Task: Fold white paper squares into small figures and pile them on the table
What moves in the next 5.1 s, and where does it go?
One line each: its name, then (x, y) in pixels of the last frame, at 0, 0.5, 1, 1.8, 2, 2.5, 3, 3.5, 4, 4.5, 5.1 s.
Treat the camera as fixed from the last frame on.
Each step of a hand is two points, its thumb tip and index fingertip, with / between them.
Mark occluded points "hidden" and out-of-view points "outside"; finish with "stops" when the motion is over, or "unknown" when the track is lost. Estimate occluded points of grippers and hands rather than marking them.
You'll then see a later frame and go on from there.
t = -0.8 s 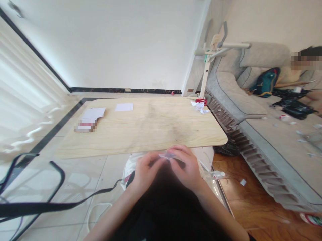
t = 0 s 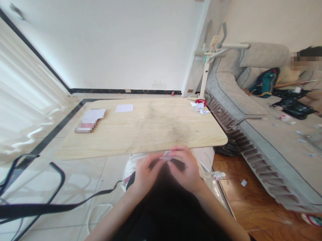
left hand: (163, 159)/(165, 155) (163, 160)/(164, 156) (163, 159)/(164, 156) (164, 157)/(165, 161) (165, 156)/(165, 161) (163, 157)/(161, 168) (166, 157)/(167, 154) (164, 157)/(164, 151) (163, 153)/(164, 154) stops
right hand: (171, 162)/(169, 156) (174, 160)/(171, 151) (169, 159)/(168, 157) (168, 158)/(167, 160) (168, 158)/(167, 160) (168, 156)/(168, 163) (170, 152)/(172, 163) (169, 156)/(168, 153) (168, 160)/(165, 157) (167, 159)/(165, 155) (168, 157)/(166, 155)

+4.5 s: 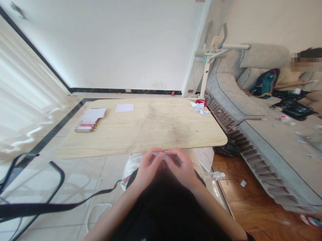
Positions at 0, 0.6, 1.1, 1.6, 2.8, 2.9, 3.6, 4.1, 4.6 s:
small folded white paper figure: (163, 155) (162, 157) (165, 154) (165, 153) (167, 157) (167, 157) (168, 156) (168, 159) (166, 157)
left hand: (163, 153)/(164, 153) (164, 158)/(165, 154) (161, 154)/(164, 153) (160, 153)/(162, 152) (165, 155)/(169, 156) (166, 155)/(169, 156) (166, 157)/(168, 155) (167, 159)/(169, 158) (162, 159)/(165, 157)
right hand: (167, 159)/(165, 155) (168, 157)/(166, 154) (171, 153)/(169, 153) (172, 153)/(171, 152) (168, 156)/(167, 153) (168, 156)/(167, 154) (169, 156)/(168, 153) (169, 156)/(165, 155) (168, 158)/(165, 158)

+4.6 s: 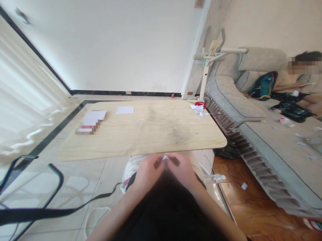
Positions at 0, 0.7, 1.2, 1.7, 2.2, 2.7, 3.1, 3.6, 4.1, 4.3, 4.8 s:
right hand: (168, 160)/(165, 161) (168, 161)/(166, 162) (168, 159)/(166, 161) (169, 159)/(168, 161) (169, 159)/(170, 154) (169, 158)/(167, 159) (169, 158)/(170, 162) (169, 160)/(168, 161) (167, 160)/(166, 161) (168, 159)/(167, 162) (169, 159)/(171, 163)

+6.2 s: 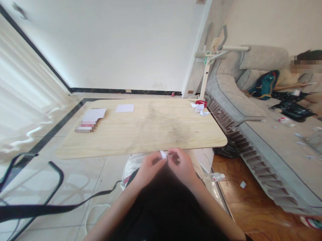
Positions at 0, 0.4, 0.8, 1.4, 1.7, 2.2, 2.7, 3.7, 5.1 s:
left hand: (166, 159)/(169, 160) (166, 160)/(169, 159) (165, 158)/(167, 159) (163, 156)/(165, 159) (159, 155)/(164, 156) (159, 156)/(159, 155) (159, 157)/(161, 157) (161, 158)/(162, 158) (165, 159)/(165, 166)
right hand: (170, 158)/(168, 153) (169, 159)/(165, 156) (171, 158)/(168, 153) (172, 160)/(165, 159) (169, 160)/(165, 156) (167, 159)/(164, 156) (167, 160)/(165, 158) (169, 161)/(163, 159) (172, 162)/(172, 159)

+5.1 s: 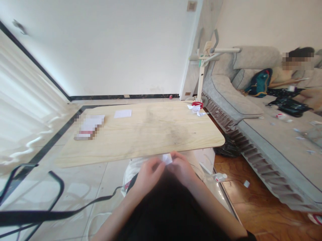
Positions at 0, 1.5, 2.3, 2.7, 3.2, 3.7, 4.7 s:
small folded white paper figure: (167, 159) (158, 157) (160, 161) (164, 158) (164, 157) (166, 155) (162, 137)
left hand: (164, 162)/(165, 169) (156, 159)/(157, 163) (162, 161)/(162, 165) (160, 158)/(161, 164) (162, 162)/(162, 163) (163, 160)/(163, 151) (158, 153)/(161, 149)
right hand: (171, 164)/(171, 161) (169, 159)/(165, 158) (164, 164)/(167, 163) (166, 162)/(168, 163) (166, 162)/(167, 162) (168, 160)/(167, 160) (164, 137)/(165, 140)

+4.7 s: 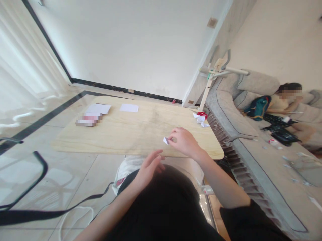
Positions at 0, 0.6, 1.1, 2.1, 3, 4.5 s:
small folded white paper figure: (166, 141) (163, 137) (163, 137) (162, 137) (185, 120) (204, 123)
left hand: (161, 156)/(163, 152) (158, 156)/(161, 157) (160, 157)/(162, 163) (161, 160)/(162, 163) (163, 162)/(163, 165) (164, 163)/(165, 166)
right hand: (168, 140)/(168, 143) (170, 131)/(167, 132) (169, 134)/(168, 134) (163, 136)/(163, 138) (187, 118)/(187, 120) (207, 122)/(206, 124)

